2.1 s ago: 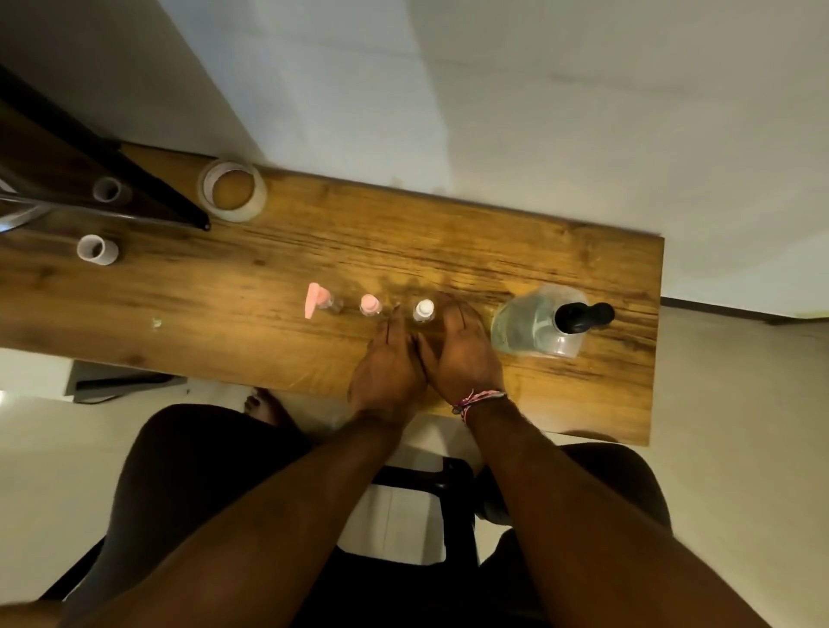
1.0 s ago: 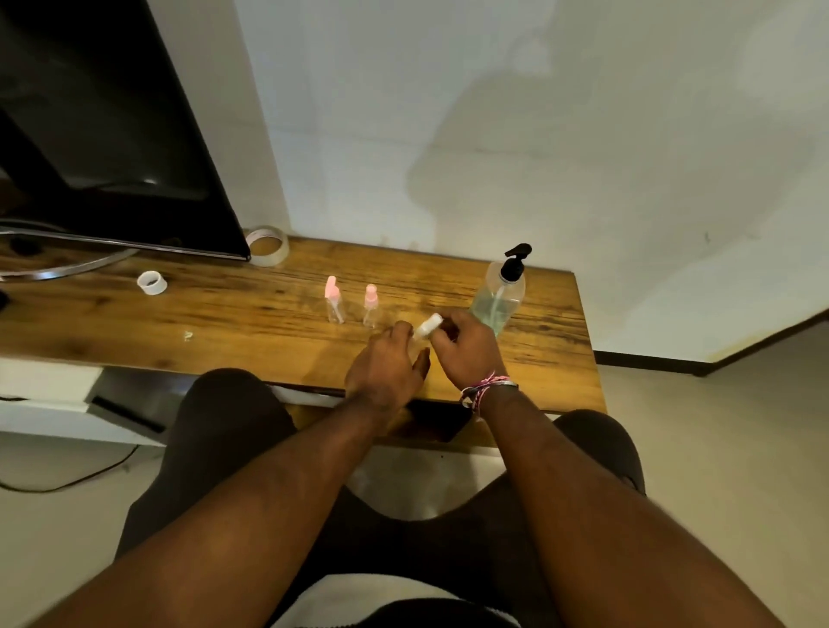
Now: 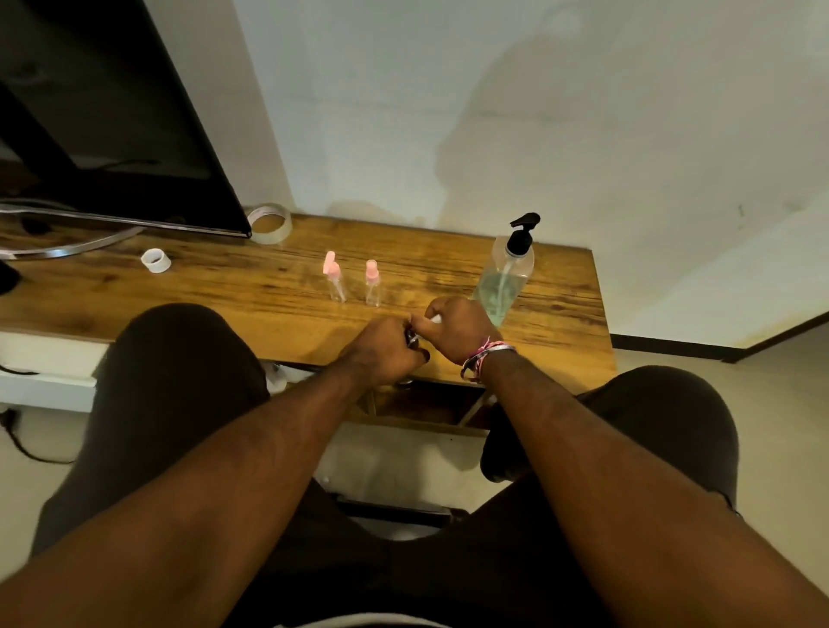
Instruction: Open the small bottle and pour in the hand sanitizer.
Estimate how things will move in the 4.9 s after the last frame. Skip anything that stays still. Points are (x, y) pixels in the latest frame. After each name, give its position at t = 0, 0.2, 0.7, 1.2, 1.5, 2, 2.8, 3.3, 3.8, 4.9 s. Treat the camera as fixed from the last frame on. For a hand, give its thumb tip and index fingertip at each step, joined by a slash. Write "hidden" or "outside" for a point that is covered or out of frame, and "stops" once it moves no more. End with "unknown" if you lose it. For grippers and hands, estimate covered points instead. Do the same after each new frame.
small clear plastic bottle: (409, 337) (410, 336) (407, 309) (419, 303) (416, 304) (408, 306) (364, 312) (400, 311) (404, 312) (417, 311)
white spray cap with dip tube: (435, 319) (435, 316) (423, 297) (440, 289) (428, 296) (442, 293) (439, 311) (440, 334) (434, 349) (426, 366)
left hand: (423, 356)/(419, 349) (424, 351)/(420, 348) (422, 319)/(415, 312) (433, 320)/(429, 312) (428, 320)/(427, 312) (420, 324)/(414, 316) (382, 321)/(348, 304) (413, 327)/(399, 316) (416, 328)/(401, 315) (427, 322)/(418, 307)
right hand: (412, 315)/(427, 330) (414, 324)/(423, 324) (416, 268)/(422, 290) (432, 301)/(433, 297) (419, 288)/(422, 290) (425, 293)/(433, 295) (444, 311)/(445, 308) (436, 341)/(432, 332) (430, 356)/(419, 348) (420, 374)/(421, 351)

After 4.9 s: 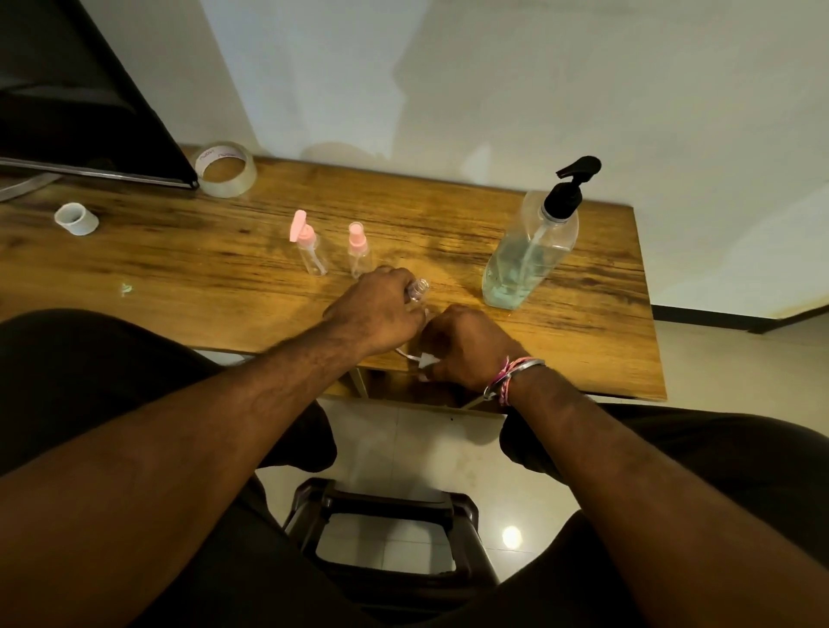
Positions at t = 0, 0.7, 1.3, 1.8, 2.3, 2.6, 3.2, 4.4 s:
small clear plastic bottle: (416, 291) (418, 283) (451, 254) (532, 192) (539, 187) (540, 191) (522, 200) (520, 189)
white spray cap with dip tube: (427, 360) (435, 324) stops
left hand: (429, 306)/(417, 284) (426, 296)/(418, 279) (463, 270)/(456, 259) (551, 207)/(538, 194) (558, 199)/(545, 187) (557, 211)/(547, 187) (538, 223)/(531, 187) (529, 211)/(528, 168)
right hand: (419, 372)/(421, 341) (431, 329)/(428, 315) (470, 290)/(450, 267) (574, 224)/(585, 197) (610, 148)/(561, 176) (590, 140)/(550, 179) (576, 146)/(517, 212) (582, 167)/(537, 193)

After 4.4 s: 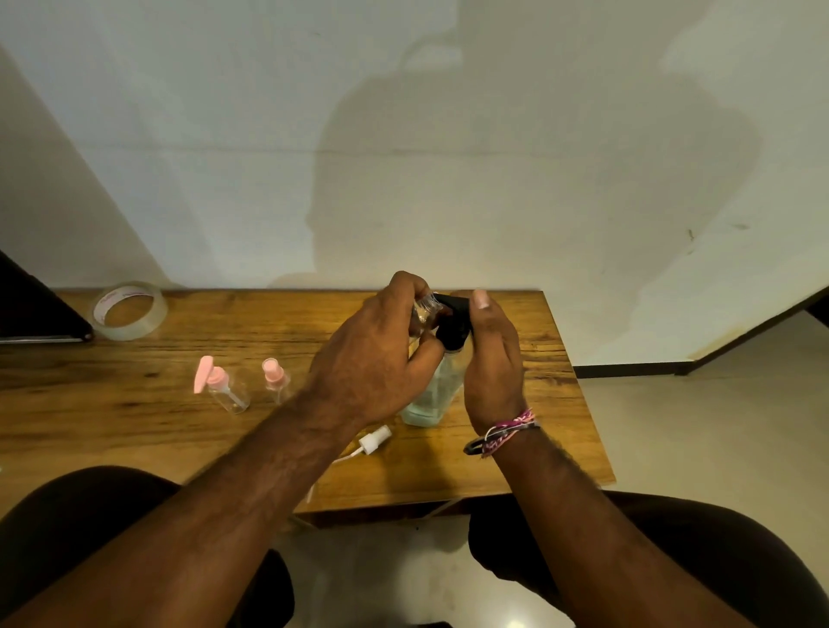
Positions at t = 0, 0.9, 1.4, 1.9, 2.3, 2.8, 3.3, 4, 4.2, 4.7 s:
left hand: (436, 333)/(428, 294) (435, 342)/(429, 300) (435, 336)/(425, 304) (433, 342)/(422, 309) (438, 337)/(427, 308) (433, 336)/(423, 307) stops
right hand: (474, 292)/(440, 317) (460, 277)/(419, 312) (458, 283)/(426, 324) (453, 289)/(420, 322) (467, 289)/(431, 321) (450, 287)/(421, 320) stops

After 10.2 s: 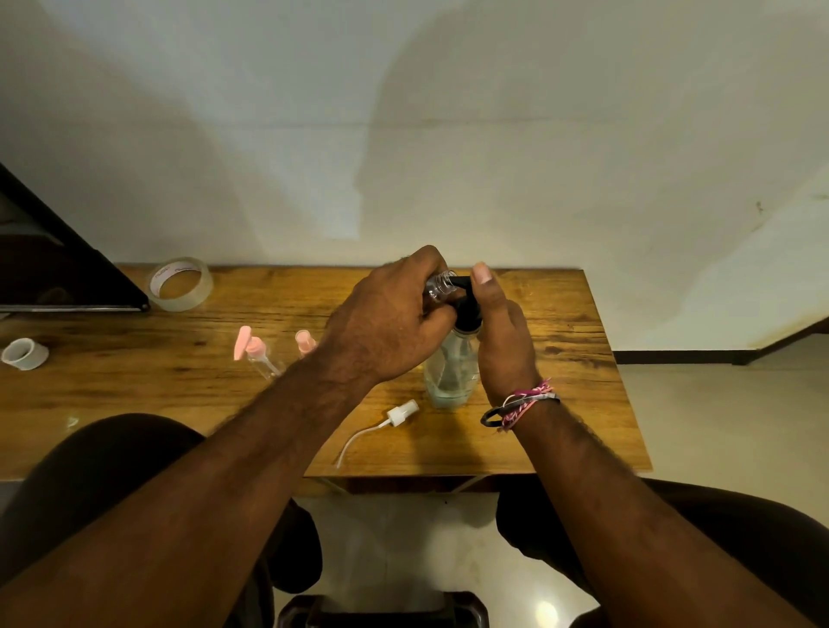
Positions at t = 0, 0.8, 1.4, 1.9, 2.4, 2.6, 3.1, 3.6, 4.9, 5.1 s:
right hand: (476, 265)/(441, 290) (476, 273)/(446, 308) (483, 271)/(443, 293) (473, 273)/(449, 310) (466, 274)/(437, 303) (470, 271)/(434, 296) (474, 275)/(443, 305) (470, 275)/(440, 304) (471, 268)/(437, 304) (471, 271)/(442, 298)

